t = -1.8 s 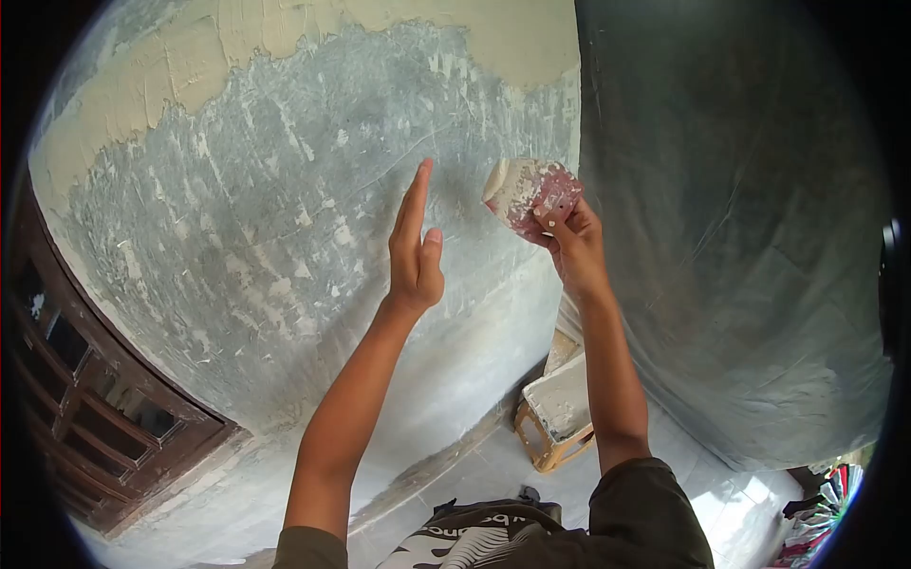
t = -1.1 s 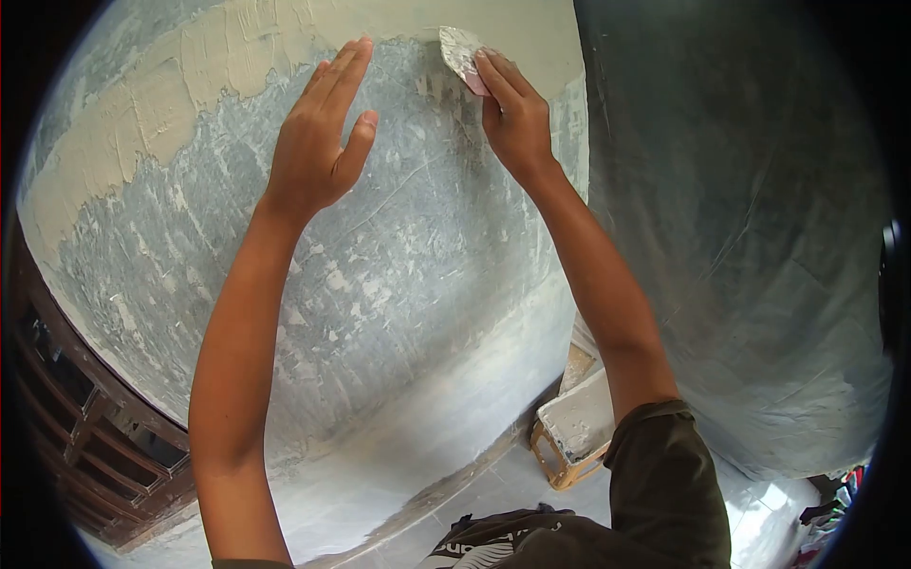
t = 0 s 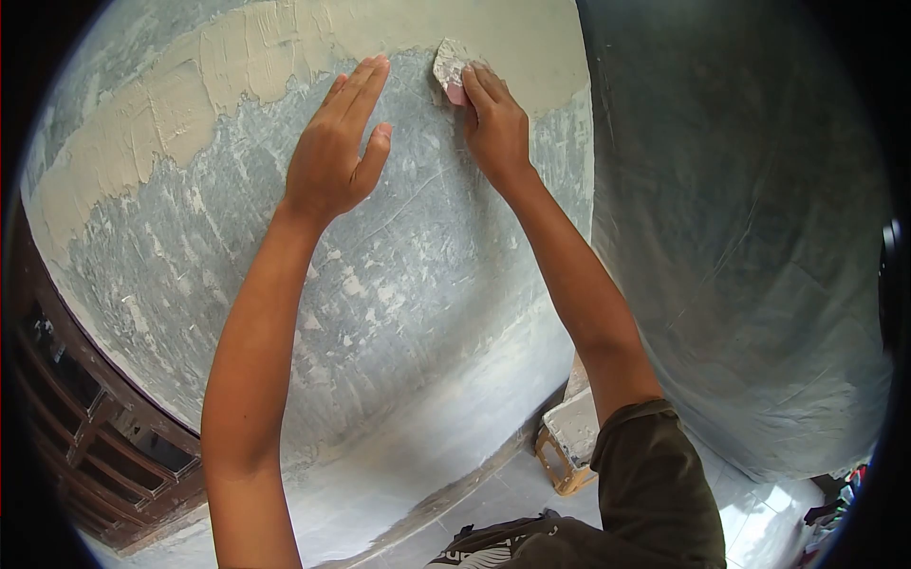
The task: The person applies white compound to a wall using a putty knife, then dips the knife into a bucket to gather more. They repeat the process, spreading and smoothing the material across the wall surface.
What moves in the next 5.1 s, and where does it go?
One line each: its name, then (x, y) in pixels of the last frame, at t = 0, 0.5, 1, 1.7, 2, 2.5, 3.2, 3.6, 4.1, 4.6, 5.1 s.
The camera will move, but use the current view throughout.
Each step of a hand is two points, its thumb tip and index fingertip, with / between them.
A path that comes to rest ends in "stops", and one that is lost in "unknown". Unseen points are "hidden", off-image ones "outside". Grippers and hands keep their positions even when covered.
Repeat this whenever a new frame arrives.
red plastic putty scraper: (454, 71) (492, 72) (448, 130) (453, 146) (495, 72) (453, 105) (442, 79) (417, 98) (438, 63) (479, 59) (382, 155)
right hand: (472, 96)/(462, 66) (498, 108)/(496, 77) (467, 165)/(461, 133) (462, 187)/(459, 150) (503, 104)/(503, 71) (470, 148)/(466, 106) (458, 116)/(452, 75) (435, 141)/(426, 98) (454, 96)/(447, 60) (487, 97)/(484, 60) (414, 192)/(394, 147)

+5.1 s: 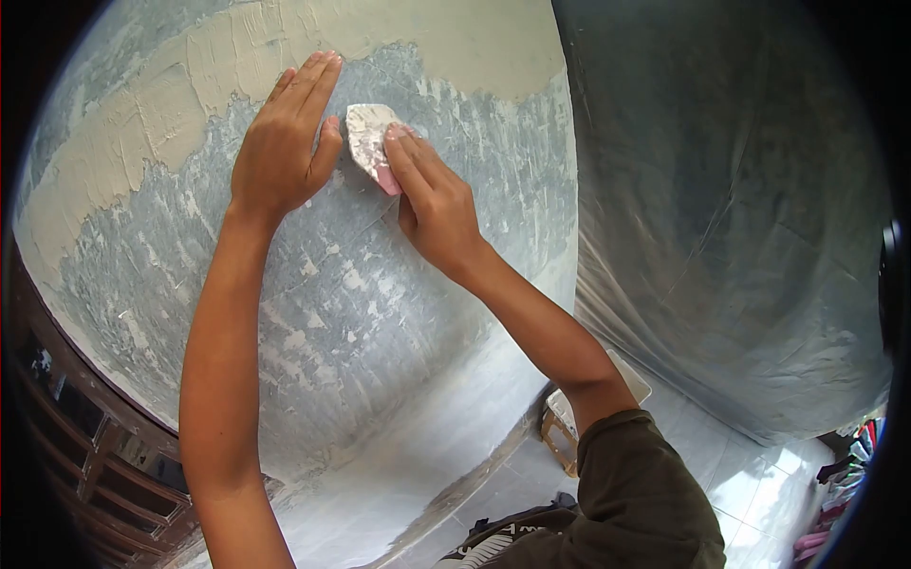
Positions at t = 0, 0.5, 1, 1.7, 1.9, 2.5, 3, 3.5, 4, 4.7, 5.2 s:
red plastic putty scraper: (376, 145) (447, 83) (479, 67) (488, 94) (466, 134) (520, 111) (482, 116) (480, 104) (493, 101) (472, 115) (511, 97)
right hand: (409, 180)/(388, 137) (460, 120)/(457, 82) (493, 99)/(489, 64) (492, 131)/(492, 95) (467, 174)/(470, 133) (520, 136)/(522, 109) (488, 151)/(489, 115) (481, 147)/(480, 106) (494, 131)/(496, 106) (472, 143)/(477, 119) (511, 121)/(514, 95)

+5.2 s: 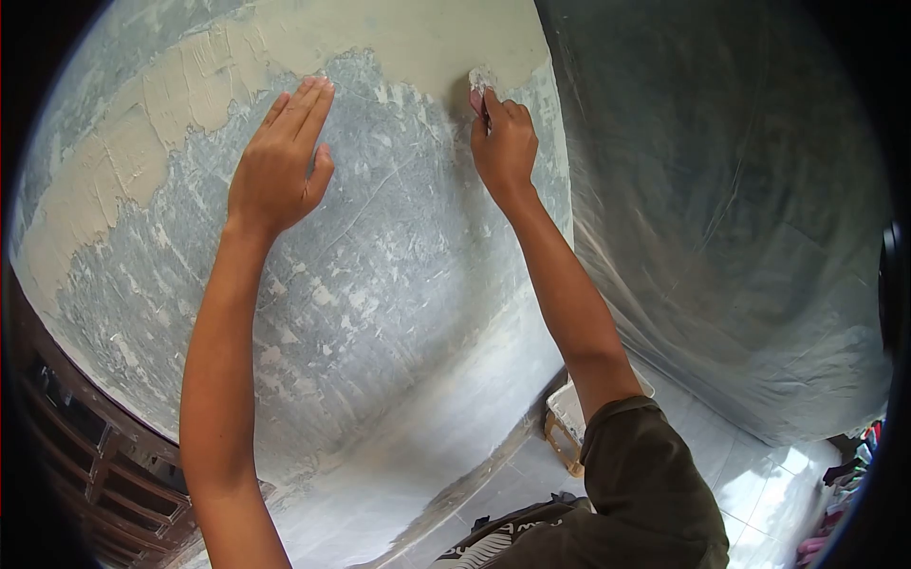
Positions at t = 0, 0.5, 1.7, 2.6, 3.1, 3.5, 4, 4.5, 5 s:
red plastic putty scraper: (481, 94) (460, 109) (410, 114) (474, 190) (613, 255) (639, 307) (617, 370) (600, 399) (581, 402)
right hand: (483, 119)/(485, 91) (458, 136)/(463, 109) (415, 154)/(411, 118) (485, 204)/(475, 185) (626, 262)/(615, 252) (643, 316)/(641, 309) (619, 375)/(622, 369) (603, 403)/(608, 401) (584, 405)/(588, 399)

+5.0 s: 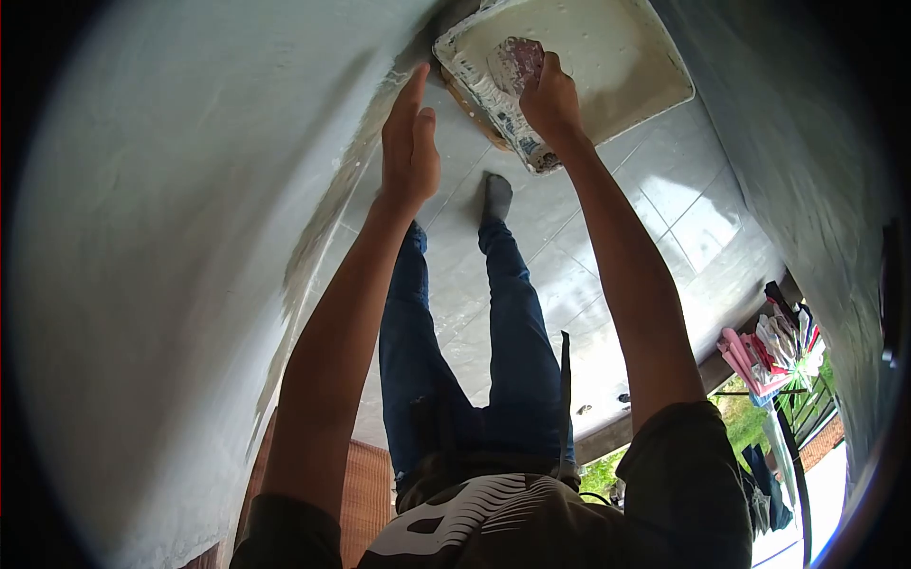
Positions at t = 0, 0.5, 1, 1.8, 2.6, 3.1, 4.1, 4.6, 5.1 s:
red plastic putty scraper: (518, 65) (512, 61) (498, 68) (599, 61) hidden hidden hidden hidden hidden
right hand: (527, 76)/(538, 62) (519, 68)/(529, 54) (512, 75)/(509, 52) (658, 103)/outside unknown

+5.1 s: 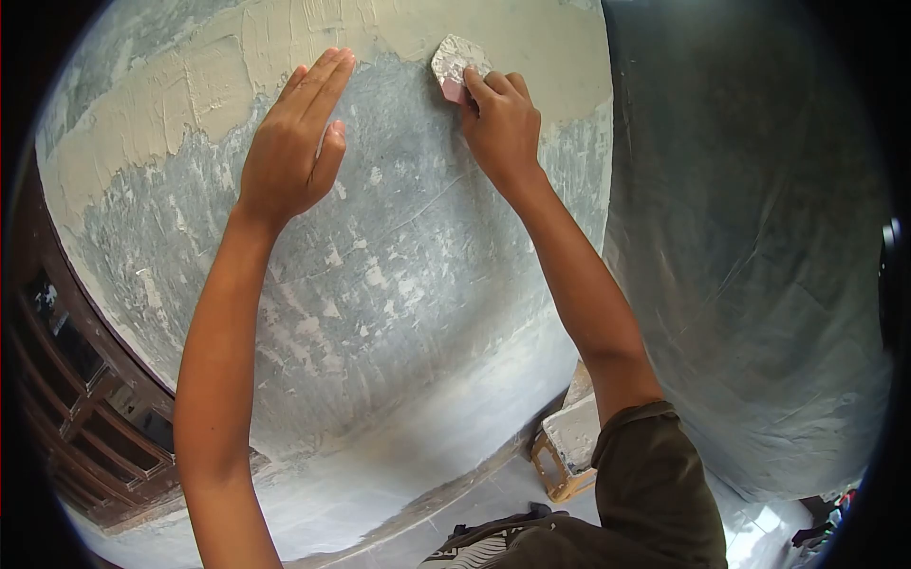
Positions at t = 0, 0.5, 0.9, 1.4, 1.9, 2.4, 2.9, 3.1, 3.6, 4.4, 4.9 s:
red plastic putty scraper: (460, 68) (431, 109) (432, 84) (478, 85) (434, 130) (418, 135) (479, 91) (441, 137) (456, 82) (403, 135) (475, 76)
right hand: (470, 98)/(466, 71) (436, 154)/(428, 121) (441, 112)/(439, 88) (488, 118)/(484, 88) (441, 167)/(438, 132) (431, 167)/(431, 145) (485, 121)/(487, 112) (445, 176)/(443, 155) (461, 112)/(460, 99) (422, 168)/(416, 137) (478, 107)/(480, 93)

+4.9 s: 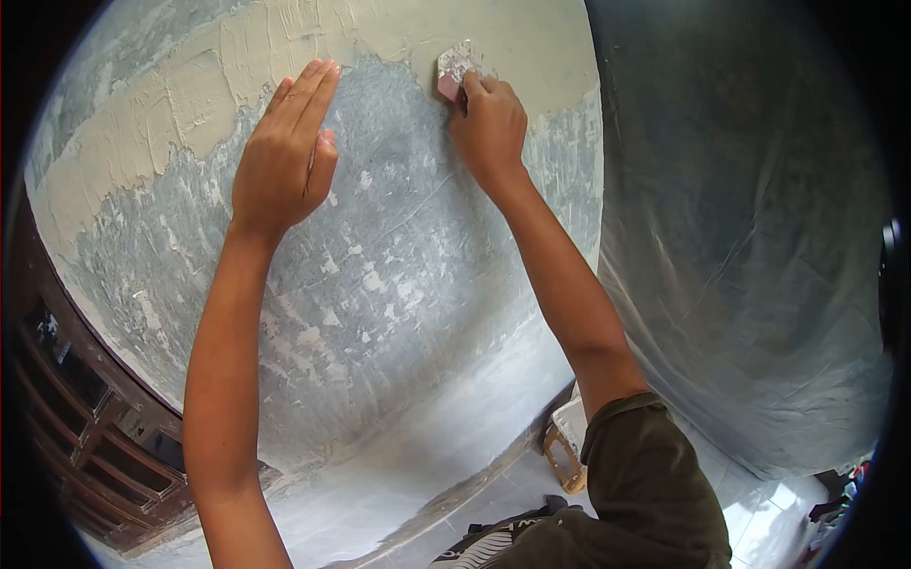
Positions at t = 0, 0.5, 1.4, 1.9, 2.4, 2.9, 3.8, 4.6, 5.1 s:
red plastic putty scraper: (458, 71) (459, 67) (411, 89) (431, 59) (429, 73) (409, 134) (451, 60) (414, 83) (413, 61)
right hand: (464, 102)/(465, 88) (457, 103)/(460, 75) (419, 124)/(414, 94) (433, 91)/(433, 66) (437, 109)/(433, 75) (419, 172)/(411, 132) (455, 88)/(455, 58) (415, 118)/(412, 89) (420, 98)/(417, 67)

